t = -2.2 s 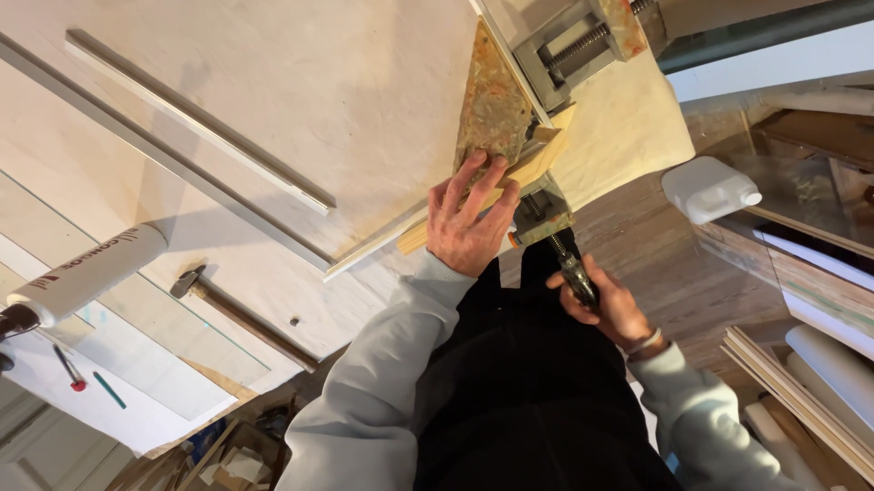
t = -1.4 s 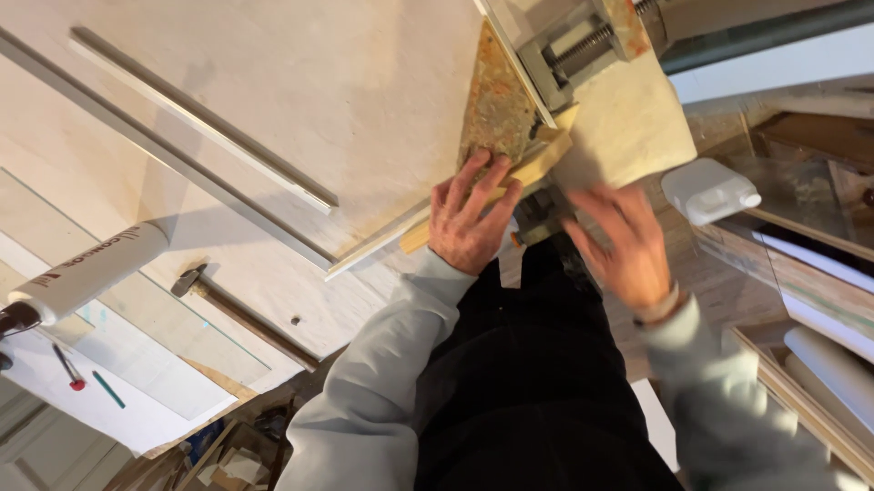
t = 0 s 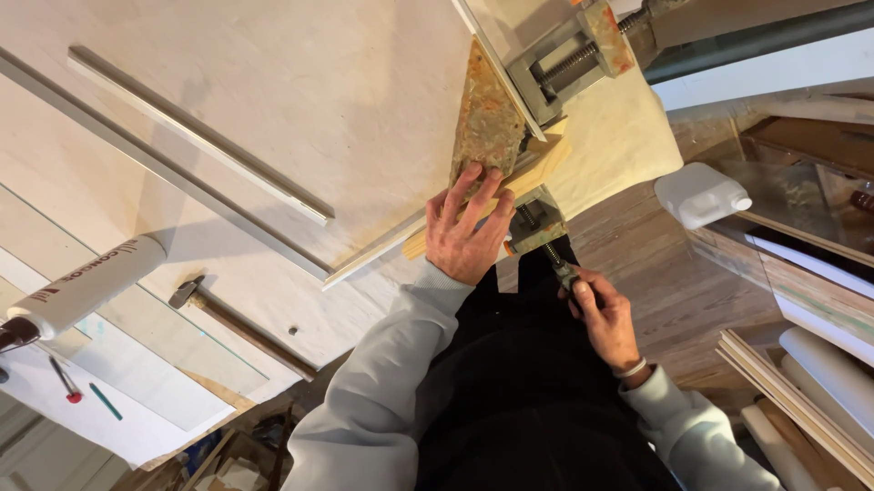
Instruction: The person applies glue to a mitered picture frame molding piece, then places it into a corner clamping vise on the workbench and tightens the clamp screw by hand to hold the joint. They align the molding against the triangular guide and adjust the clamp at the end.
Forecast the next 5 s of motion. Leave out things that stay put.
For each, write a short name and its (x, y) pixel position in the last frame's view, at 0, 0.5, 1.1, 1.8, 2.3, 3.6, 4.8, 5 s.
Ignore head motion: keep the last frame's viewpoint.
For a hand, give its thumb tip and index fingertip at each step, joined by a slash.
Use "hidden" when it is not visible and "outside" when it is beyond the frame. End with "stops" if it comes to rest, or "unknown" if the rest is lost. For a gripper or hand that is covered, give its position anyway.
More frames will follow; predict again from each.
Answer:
black clamp screw handle: (576, 286) (580, 286) (573, 281) (588, 335) stops
black clamp screw handle: (665, 5) (665, 5) (665, 5) (665, 5) (665, 5) (665, 5) (740, 47) (736, 44)
pale wooden spacer strip: (515, 184) (522, 183) (517, 179) (514, 193) (470, 257) (447, 278) stops
long silver frame molding: (468, 16) (468, 16) (468, 16) (468, 16) (504, 50) (479, 64) stops
left hand: (507, 207)/(508, 196) (511, 206)/(511, 193) (508, 201)/(507, 191) (508, 215)/(510, 195) (552, 236)/(555, 190) (562, 245)/(579, 187) stops
right hand: (577, 284)/(571, 268) (575, 290)/(584, 270) (587, 271)/(559, 282) (597, 262)/(600, 265) (498, 19)/(505, 23) (538, 52)/(550, 15) (754, 54)/(754, 25) (756, 39)/(747, 23)

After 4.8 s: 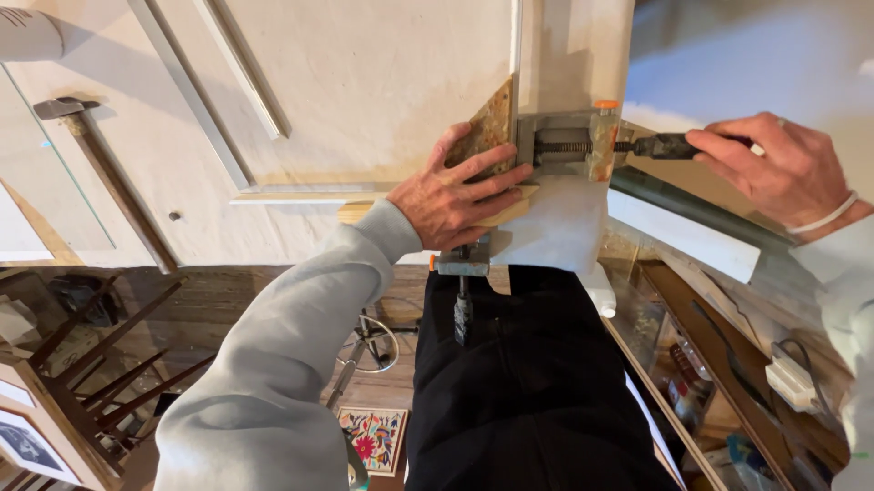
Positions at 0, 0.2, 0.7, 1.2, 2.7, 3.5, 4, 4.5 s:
black clamp screw handle: (686, 146) (683, 142) (683, 138) (680, 131) (675, 131) (669, 134) (671, 130) (664, 130)
right hand: (690, 157)/(700, 136) (696, 147)/(696, 131) (692, 115)/(677, 141) (792, 138)/(772, 157) (666, 153)/(679, 116) (635, 138)/(668, 129) (643, 136)/(672, 136) (653, 131)/(665, 125)

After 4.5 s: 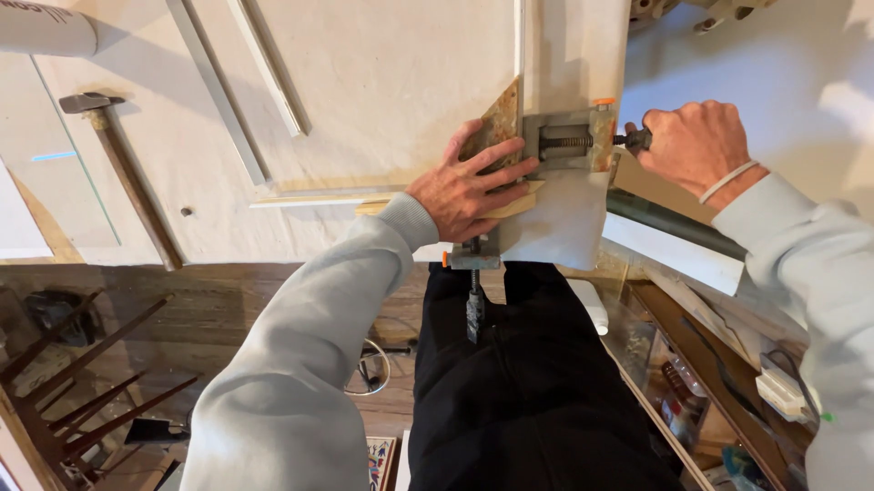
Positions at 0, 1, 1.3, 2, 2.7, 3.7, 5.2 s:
black clamp screw handle: (475, 315) (475, 315) (475, 315) (499, 274) (554, 258) stops
black clamp screw handle: (660, 140) (661, 140) (679, 118) hidden hidden hidden hidden
pale wooden spacer strip: (373, 207) (375, 195) (520, 189) (455, 171) (472, 171) (465, 169) (458, 169)
short silver frame molding: (355, 199) (355, 199) (355, 199) (355, 199) (355, 199) (417, 162) (419, 158)
left hand: (497, 225)/(531, 188) (493, 222)/(526, 185) (497, 202)/(532, 168) (504, 179)/(544, 138) (486, 147)/(514, 93) (378, 162)/(399, 151) (386, 157)/(410, 148)
right hand: (650, 141)/(660, 136) (645, 152)/(660, 149) (647, 151)/(677, 109) (495, 275)/(477, 291) (473, 199)/(547, 167) (476, 195)/(527, 167) (470, 197)/(516, 169)

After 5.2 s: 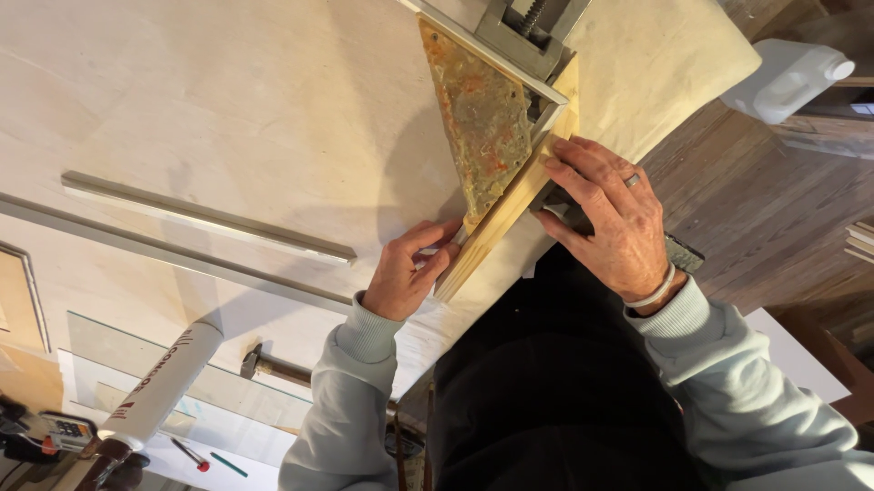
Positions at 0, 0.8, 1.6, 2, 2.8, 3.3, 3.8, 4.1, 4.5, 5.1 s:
short silver frame molding: (467, 232) (466, 240) (469, 245) (472, 244) (472, 245) (468, 244) (477, 234) (468, 225) (459, 226) (418, 257)
left hand: (447, 250)/(459, 218) (446, 255)/(460, 225) (446, 256)/(460, 226) (446, 256)/(464, 225) (447, 257)/(466, 225) (446, 254)/(463, 227) (452, 253)/(461, 228) (447, 249)/(458, 224) (449, 248)/(461, 221) (454, 260)/(458, 245)
right hand: (543, 217)/(552, 165) (541, 221)/(551, 161) (559, 132)/(575, 102) (560, 128)/(575, 105) (564, 131)/(577, 112) (577, 119)/(578, 108) (579, 116)/(584, 108) (580, 115)/(583, 104) (602, 111)/(596, 97) (654, 123)/(653, 115)

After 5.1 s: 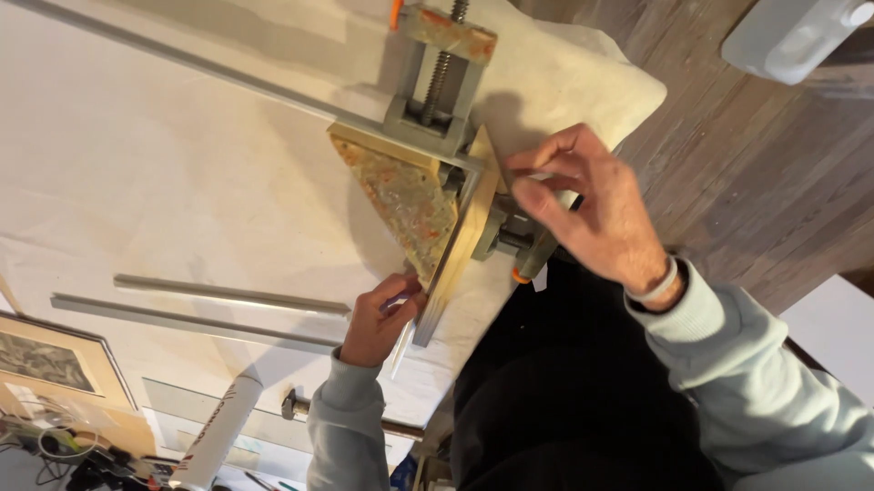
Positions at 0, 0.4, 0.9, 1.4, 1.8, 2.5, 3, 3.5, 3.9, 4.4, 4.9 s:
left hand: (417, 300)/(422, 285) (419, 303)/(423, 285) (420, 306)/(423, 286) (417, 301)/(421, 277) (415, 294)/(418, 270) stops
right hand: (533, 178)/(540, 166) (515, 224)/(515, 171) (642, 142)/(656, 126) (709, 141)/(698, 180) (563, 283)/(587, 236) (486, 241)/(474, 214) (441, 341)/(418, 335) (423, 341)/(433, 336) (419, 336)/(436, 327) (421, 337)/(419, 313) (422, 340)/(428, 320)

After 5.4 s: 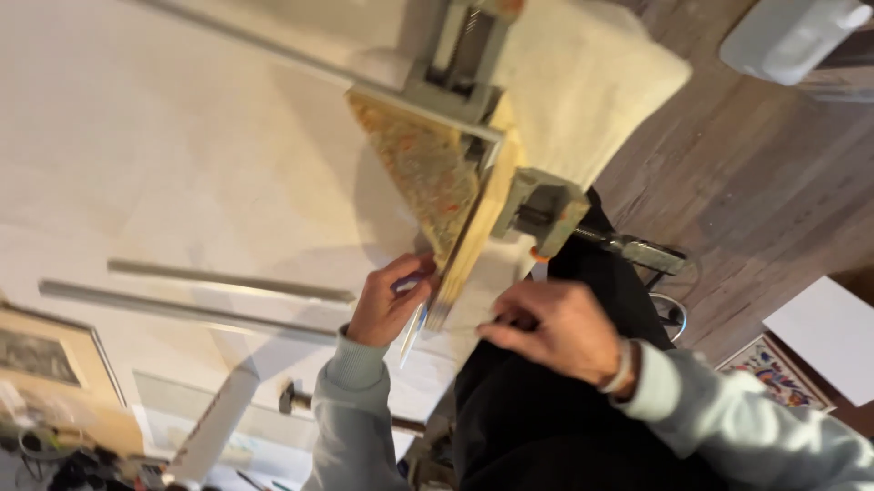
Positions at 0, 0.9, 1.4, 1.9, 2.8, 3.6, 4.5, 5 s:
pale wooden spacer strip: (482, 218) (482, 218) (482, 218) (496, 219) (496, 221) (473, 236) stops
right hand: (498, 325)/(518, 308) (660, 263)/(641, 245) (487, 292)/(517, 251) (455, 330)/(451, 297) (454, 328)/(449, 301) (521, 151)/(531, 128) (512, 159)/(520, 134) (518, 157)/(526, 134)

